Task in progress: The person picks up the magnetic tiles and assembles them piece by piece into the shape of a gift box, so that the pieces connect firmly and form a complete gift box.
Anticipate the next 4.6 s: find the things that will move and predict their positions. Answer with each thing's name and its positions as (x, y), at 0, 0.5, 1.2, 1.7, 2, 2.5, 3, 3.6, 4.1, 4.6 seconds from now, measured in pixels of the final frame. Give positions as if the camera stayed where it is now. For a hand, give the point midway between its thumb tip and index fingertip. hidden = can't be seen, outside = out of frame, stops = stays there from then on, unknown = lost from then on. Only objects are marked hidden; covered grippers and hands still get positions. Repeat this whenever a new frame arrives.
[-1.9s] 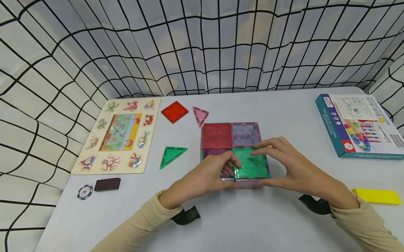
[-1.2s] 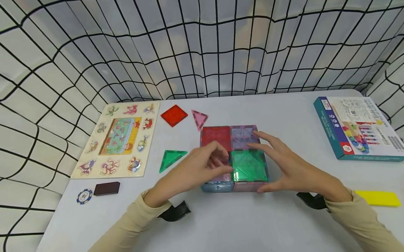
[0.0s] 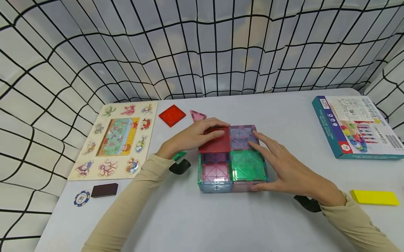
red square magnetic tile: (172, 115) (172, 115) (174, 114) (170, 116) (199, 153) (216, 168) stops
green triangular magnetic tile: (178, 155) (178, 155) (178, 155) (178, 155) (178, 155) (178, 155) (178, 155) (178, 155) (167, 157) (173, 144)
left hand: (218, 130) (178, 132) (168, 116) (165, 118) (194, 151) (212, 167) (191, 143) (190, 145) (164, 157) (169, 147)

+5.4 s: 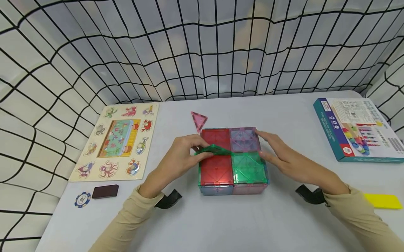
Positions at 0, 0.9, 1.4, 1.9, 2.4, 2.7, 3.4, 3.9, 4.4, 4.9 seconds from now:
green triangular magnetic tile: (213, 150) (205, 149) (207, 149) (212, 151) stops
pink triangular magnetic tile: (199, 120) (199, 120) (213, 120) (235, 124) (236, 122) (257, 126) (273, 142) (284, 145) (268, 139) (251, 146)
left hand: (206, 154) (203, 156) (204, 155) (204, 156) (204, 156) (204, 156) (203, 155) (201, 155) (198, 154) (198, 154)
right hand: (248, 142) (189, 113) (208, 120) (237, 126) (226, 125) (248, 128) (259, 148) (271, 145) (262, 140) (241, 151)

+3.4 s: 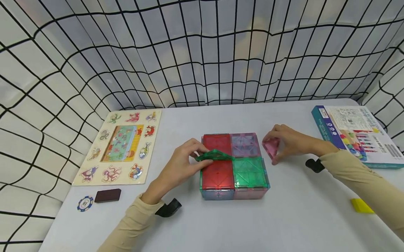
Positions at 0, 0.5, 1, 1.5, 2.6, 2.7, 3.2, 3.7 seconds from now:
pink triangular magnetic tile: (271, 147) (282, 150) (266, 144) (250, 151) stops
left hand: (204, 159) (202, 159) (199, 159) (199, 159) (198, 158) (198, 158) (191, 158) (205, 177)
right hand: (259, 153) (270, 150) (261, 146) (241, 156) (245, 155) (247, 154) (274, 141) (246, 178)

